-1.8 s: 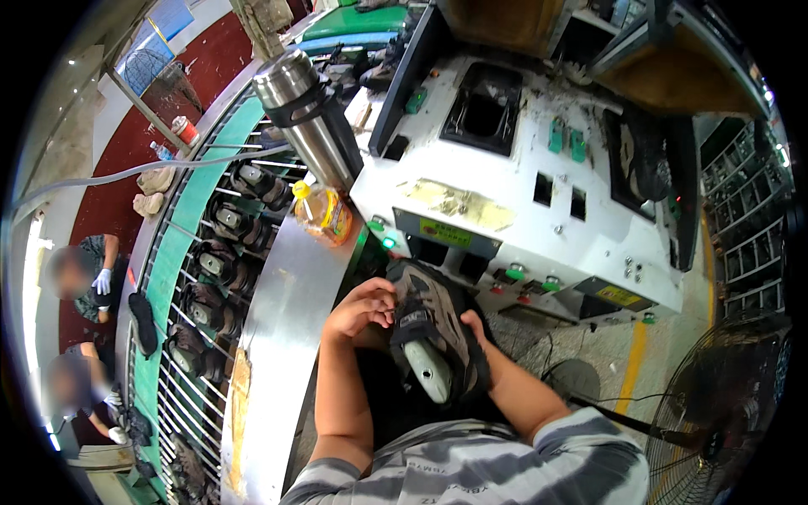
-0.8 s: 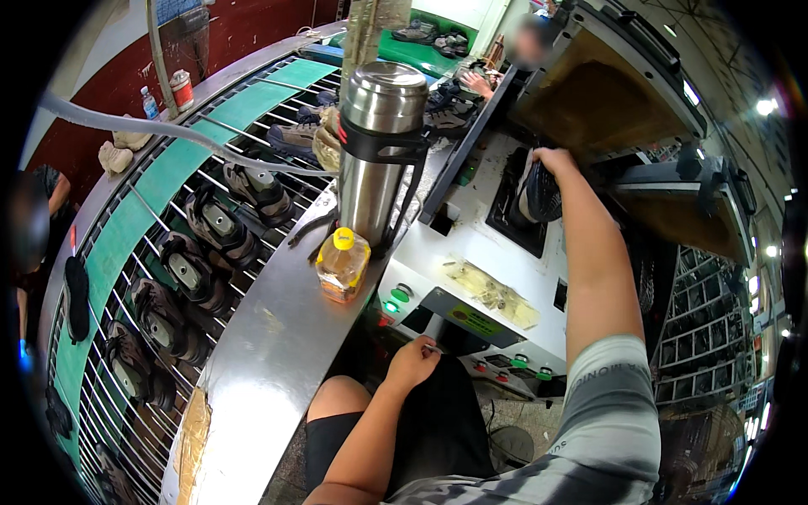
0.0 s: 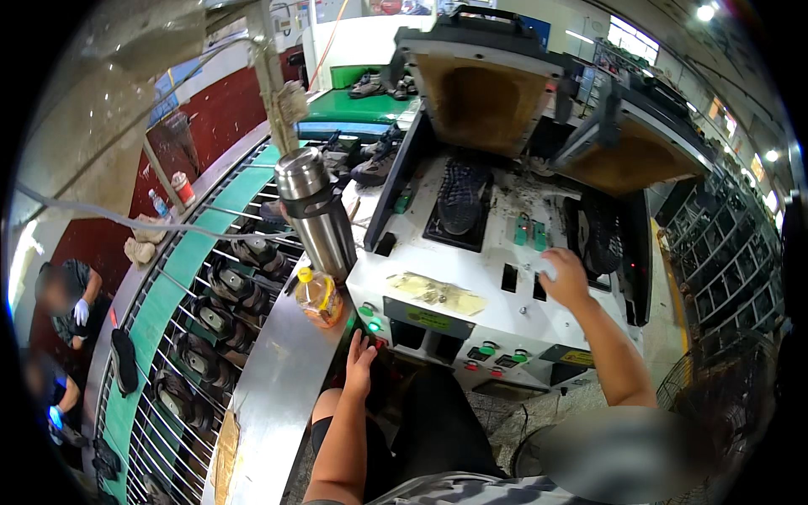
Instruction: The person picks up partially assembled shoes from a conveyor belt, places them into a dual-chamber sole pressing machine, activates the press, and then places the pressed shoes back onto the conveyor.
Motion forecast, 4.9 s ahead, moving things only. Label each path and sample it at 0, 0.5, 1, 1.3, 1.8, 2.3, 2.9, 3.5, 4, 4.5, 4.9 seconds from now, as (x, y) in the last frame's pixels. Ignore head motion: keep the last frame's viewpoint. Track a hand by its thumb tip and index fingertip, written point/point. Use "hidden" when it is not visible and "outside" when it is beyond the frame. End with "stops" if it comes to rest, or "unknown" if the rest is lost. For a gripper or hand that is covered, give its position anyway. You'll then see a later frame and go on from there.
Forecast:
brown and black hiking shoe: (601, 234) (598, 231) (613, 216) (633, 279) (413, 349) (211, 479) (176, 443) (180, 429) stops
brown and black hiking shoe: (124, 360) (124, 360) (124, 360) (124, 360) (124, 360) (124, 360) (124, 360) (124, 360) (123, 351) (128, 352) (144, 372)
left hand: (373, 349)/(361, 331) (357, 331)/(359, 317) (295, 416)/(296, 412) (316, 433)/(317, 427) (364, 466)/(342, 422) (243, 499)/outside (194, 448)/(181, 457) (148, 394)/(136, 390) (141, 365)/(132, 355) (133, 354)/(130, 349) (145, 365)/(137, 357)
right hand: (542, 274)/(543, 257) (597, 237)/(617, 220) (599, 247)/(630, 237) (614, 293)/(630, 291) (429, 410)/(404, 377) (267, 474)/(253, 464) (313, 421)/(309, 413) (248, 428)/(248, 426) (248, 433)/(247, 429) stops

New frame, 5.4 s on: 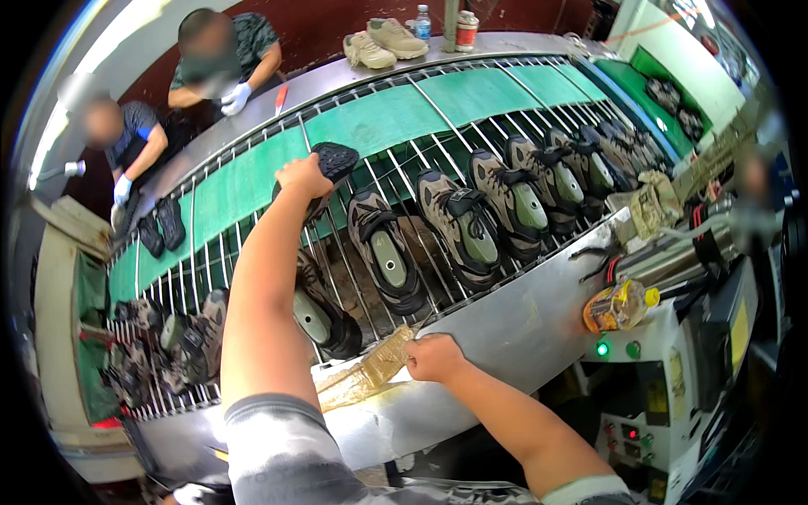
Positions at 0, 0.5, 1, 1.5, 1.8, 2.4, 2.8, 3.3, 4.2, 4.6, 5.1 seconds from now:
brown and black hiking shoe: hidden hidden hidden hidden (724, 321) (724, 321) (724, 321) (724, 321) (724, 321) (724, 321) (721, 351)
brown and black hiking shoe: (318, 177) (222, 283) (452, 423) (648, 460) (712, 461) (717, 415) (727, 415) (727, 416) (722, 418) hidden hidden
left hand: (323, 192)/(314, 162) (204, 334)/(210, 298) (426, 446)/(470, 433) (550, 448)/(553, 446) (509, 417)/(508, 416) (519, 418)/(517, 416) (554, 431)/(552, 427) (547, 429)/(545, 423) (584, 403)/(584, 402) (447, 368)/(443, 365) (470, 372)/(461, 372)
right hand: (411, 358)/(414, 354) (407, 358)/(410, 353) (501, 431)/(468, 405) (648, 490)/(650, 464) unknown

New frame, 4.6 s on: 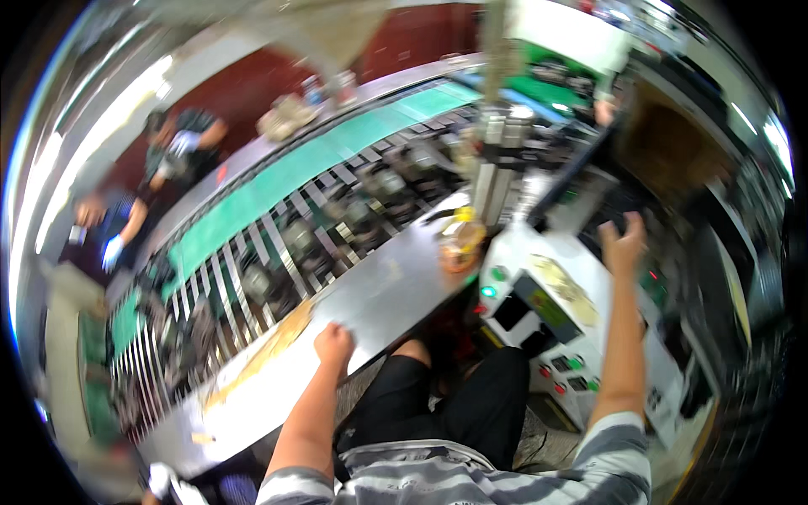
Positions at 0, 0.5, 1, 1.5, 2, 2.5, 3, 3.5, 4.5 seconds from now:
brown and black hiking shoe: (619, 211) (626, 237) (633, 268) (291, 327) (253, 302) (261, 290) stops
brown and black hiking shoe: (153, 304) (153, 304) (153, 304) (153, 304) (153, 304) (153, 304) (173, 306) (162, 309) (301, 335)
left hand: (343, 328)/(342, 328) (357, 325)/(353, 328) (377, 335)/(376, 332) (265, 386)/(249, 359) (255, 326)/(230, 318) (178, 315)/(180, 307) (176, 322)/(185, 325) (161, 326)/(166, 324) (268, 369)/(288, 352)
right hand: (612, 226)/(633, 218) (628, 206)/(658, 216) (629, 291)/(637, 283) (301, 356)/(301, 345) (301, 381)/(300, 376) (266, 369)/(269, 367) (264, 370)/(266, 369) (261, 374)/(264, 372) (334, 308)/(311, 303)

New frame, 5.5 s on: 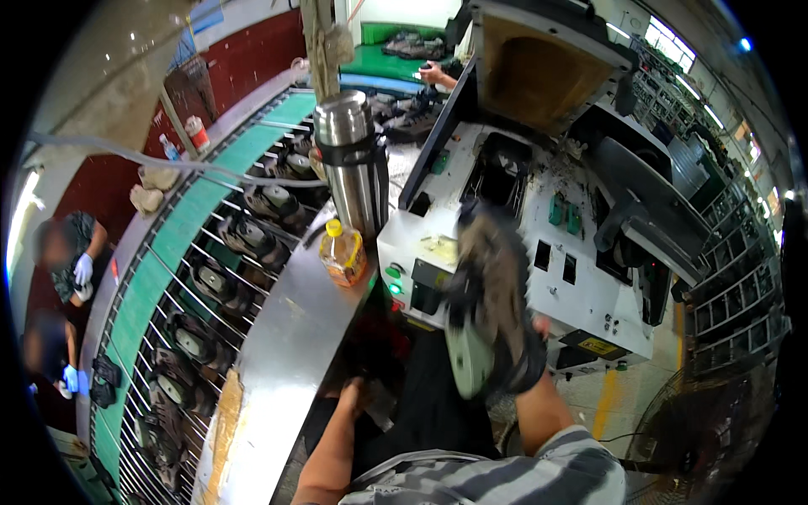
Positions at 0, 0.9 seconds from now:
brown and black hiking shoe: (490, 303) (505, 161)
left hand: (363, 376)/(366, 374) (382, 317)/(374, 306)
right hand: (526, 315)/(506, 292) (514, 223)/(522, 208)

